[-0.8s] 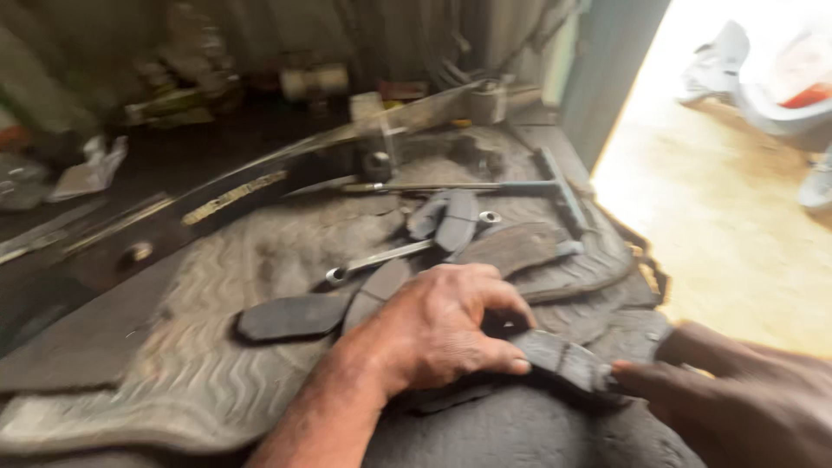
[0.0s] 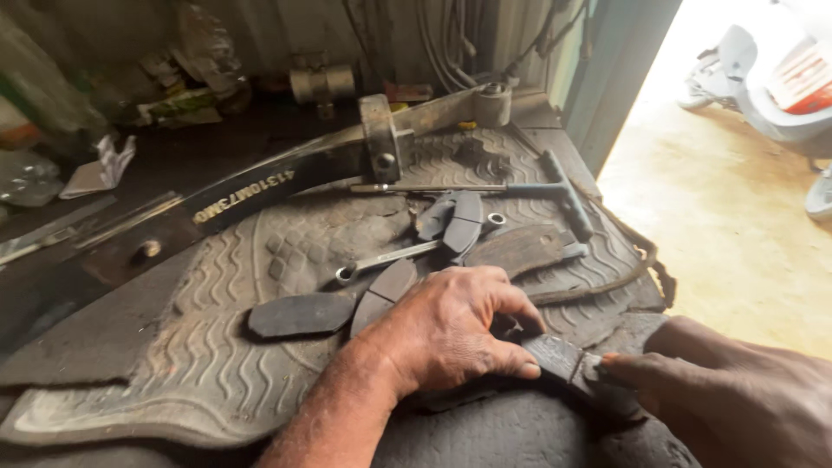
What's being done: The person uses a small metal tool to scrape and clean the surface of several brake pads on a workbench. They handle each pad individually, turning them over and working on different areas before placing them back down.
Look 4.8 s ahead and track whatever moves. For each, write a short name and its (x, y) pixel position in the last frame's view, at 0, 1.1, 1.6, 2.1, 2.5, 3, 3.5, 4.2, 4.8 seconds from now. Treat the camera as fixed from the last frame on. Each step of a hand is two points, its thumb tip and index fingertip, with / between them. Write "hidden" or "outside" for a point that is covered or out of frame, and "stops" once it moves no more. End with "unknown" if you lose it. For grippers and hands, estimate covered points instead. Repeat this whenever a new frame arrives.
dark grey grooved brake pad: (577, 369) (575, 376) (577, 368) (573, 374) (559, 373) (562, 365) (562, 365) (534, 294) (525, 365)
flat metal scraper blade with hole: (601, 371) (725, 228) (726, 233) (728, 237) (806, 255) (677, 420) (717, 423) (676, 404) (680, 398)
left hand: (534, 383)/(538, 330) (544, 386)/(560, 335) (544, 381)/(562, 336) (546, 390)/(563, 338) (533, 383)/(565, 340) (490, 321)/(533, 286) (510, 353)/(559, 298) (537, 299)/(544, 262) (518, 359)/(543, 328)
right hand: (654, 409)/(609, 368) (625, 382)/(574, 379) (683, 295)/(628, 296) (620, 363)/(575, 364) (646, 332)/(622, 322) (677, 372)/(671, 349) (681, 370)/(668, 371) (679, 369)/(661, 385) (671, 366)/(658, 374)

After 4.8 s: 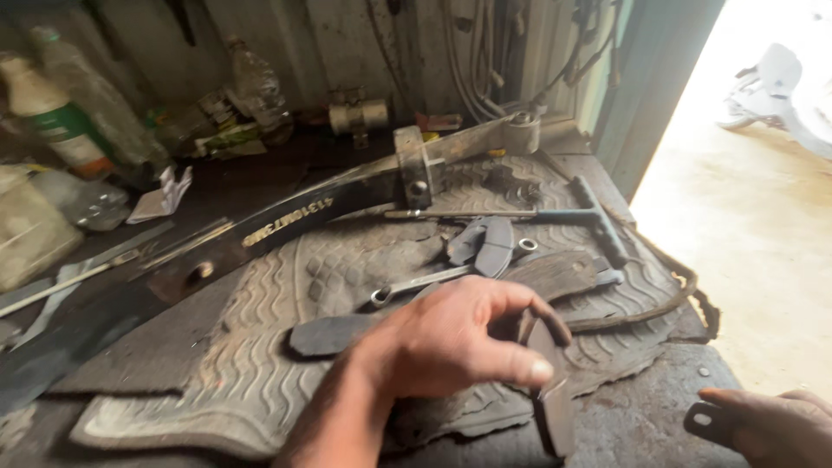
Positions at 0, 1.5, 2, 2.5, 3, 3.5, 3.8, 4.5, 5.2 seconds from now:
dark grey grooved brake pad: (549, 387) (557, 368) stops
flat metal scraper blade with hole: (718, 426) (553, 342) (654, 376) (583, 330) (575, 356) (584, 330) (579, 338) (589, 340) (596, 340)
left hand: (541, 381)/(566, 350) (565, 425)/(518, 377) (558, 426)/(497, 377) (529, 434)/(499, 361) (536, 430)/(497, 357) (534, 428)/(496, 362) (536, 427)/(502, 356) (528, 422)/(494, 350) (536, 428)/(499, 357)
right hand: (707, 392)/(692, 400) (606, 379)/(555, 325) (679, 396)/(643, 354) (623, 363)/(580, 315) (606, 382)/(564, 322) (601, 354)/(572, 307) (614, 390)/(570, 307) (628, 373)/(589, 318) (643, 396)/(608, 337)

